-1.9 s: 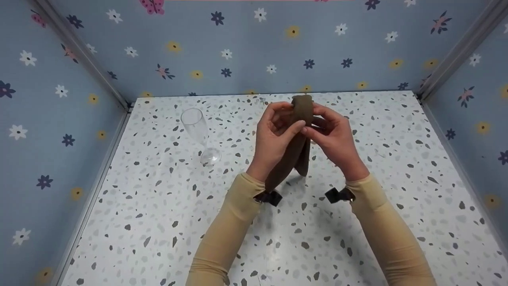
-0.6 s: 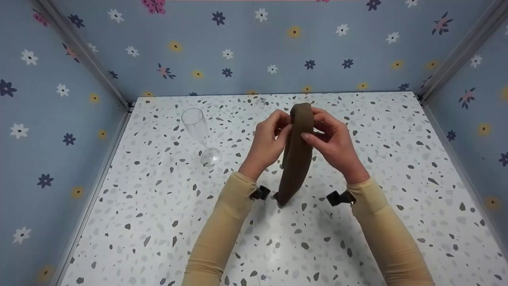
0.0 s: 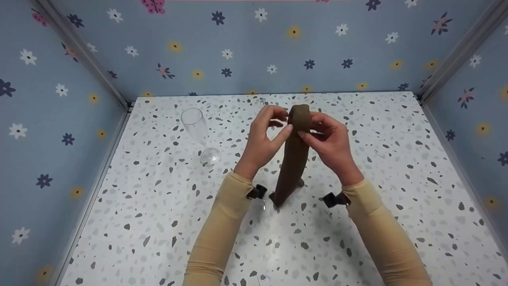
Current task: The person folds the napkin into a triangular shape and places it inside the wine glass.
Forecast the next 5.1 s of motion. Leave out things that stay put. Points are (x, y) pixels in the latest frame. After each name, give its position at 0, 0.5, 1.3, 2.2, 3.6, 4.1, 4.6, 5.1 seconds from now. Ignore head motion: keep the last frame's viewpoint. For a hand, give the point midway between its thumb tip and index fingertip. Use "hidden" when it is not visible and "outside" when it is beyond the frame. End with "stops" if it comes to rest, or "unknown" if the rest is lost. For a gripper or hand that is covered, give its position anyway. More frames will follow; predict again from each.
left hand: (286, 117) (296, 113) (295, 106) (288, 107) (290, 109) (289, 110) (288, 114) (289, 114)
right hand: (296, 125) (296, 124) (298, 123) (302, 126) (302, 128) (301, 125) (302, 109) (298, 104)

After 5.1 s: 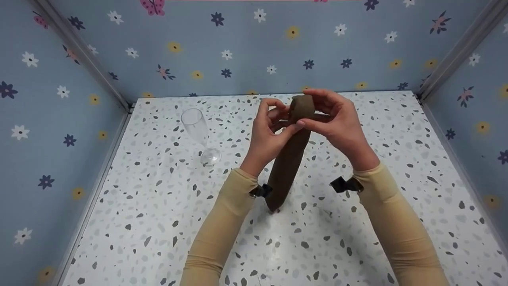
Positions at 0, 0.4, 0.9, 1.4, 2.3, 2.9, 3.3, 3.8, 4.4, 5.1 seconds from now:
brown cloth napkin: (291, 153) (297, 155) (297, 160) (299, 151) (308, 143) (303, 151) (300, 154) (297, 155) (297, 152) (302, 150)
left hand: (288, 113) (297, 127) (299, 136) (294, 145) (292, 155) (298, 139) (301, 121) (299, 122) (284, 126) (288, 127)
right hand: (297, 103) (297, 106) (297, 110) (302, 106) (320, 97) (308, 105) (307, 107) (307, 108) (308, 109) (307, 117)

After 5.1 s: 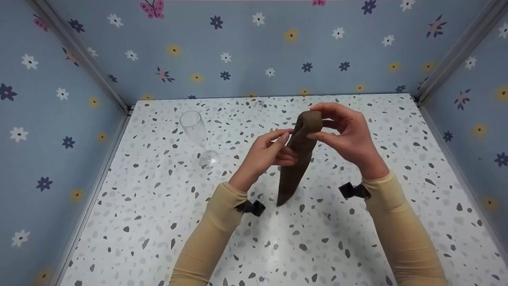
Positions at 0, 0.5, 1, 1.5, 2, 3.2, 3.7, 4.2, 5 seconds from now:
brown cloth napkin: (300, 153) (295, 151) (295, 146) (297, 141) (293, 135) (299, 137) (302, 136) (302, 132) (301, 128)
left hand: (286, 129) (288, 127) (287, 126) (288, 131) (288, 137) (287, 150) (288, 139) (286, 132) (285, 131)
right hand: (305, 119) (300, 131) (305, 133) (310, 125) (310, 127) (296, 135) stops

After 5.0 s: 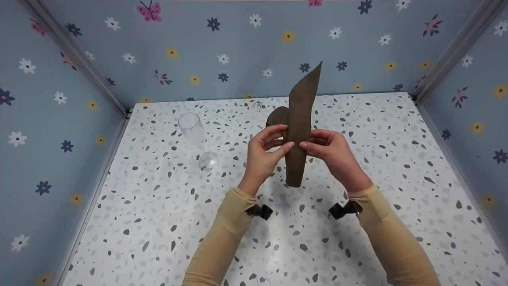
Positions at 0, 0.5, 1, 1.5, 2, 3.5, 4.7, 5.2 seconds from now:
left hand: (283, 132) (283, 131) (281, 134) (279, 141) (271, 148) (222, 168) (205, 155) (205, 151)

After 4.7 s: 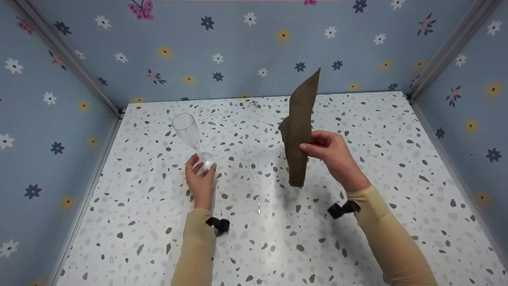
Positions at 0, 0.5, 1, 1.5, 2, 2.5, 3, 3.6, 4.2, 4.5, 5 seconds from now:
brown cloth napkin: (299, 129) (299, 129) (298, 130) (299, 129) (298, 129) (300, 128) (301, 126) (303, 126) (306, 127) (308, 129) (311, 128)
clear stemmed wine glass: (192, 140) (192, 140) (192, 140) (196, 141) (196, 142) (198, 142) (223, 143) (252, 148) (274, 151) (278, 153) (281, 156)
left hand: (200, 156) (200, 152) (197, 149) (199, 149) (199, 149) (201, 149) (223, 151) (250, 158) (269, 161) (274, 162) (275, 164)
right hand: (295, 139) (294, 139) (294, 139) (295, 139) (294, 138) (295, 138) (296, 137) (298, 136) (300, 137) (303, 138) (305, 137)

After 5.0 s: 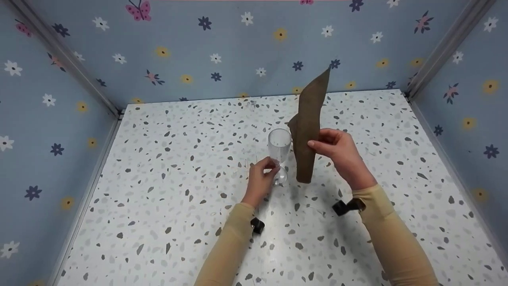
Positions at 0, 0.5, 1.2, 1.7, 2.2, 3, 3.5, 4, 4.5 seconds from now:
brown cloth napkin: (308, 126) (311, 121) (318, 89) (309, 71) (290, 73) (283, 79) (280, 82) (283, 85) (284, 88)
left hand: (273, 163) (266, 160) (258, 129) (272, 114) (278, 115) (274, 120) (274, 122) (274, 125) (272, 119)
right hand: (302, 136) (306, 129) (313, 102) (304, 84) (287, 85) (281, 93) (282, 102) (281, 106) (281, 108)

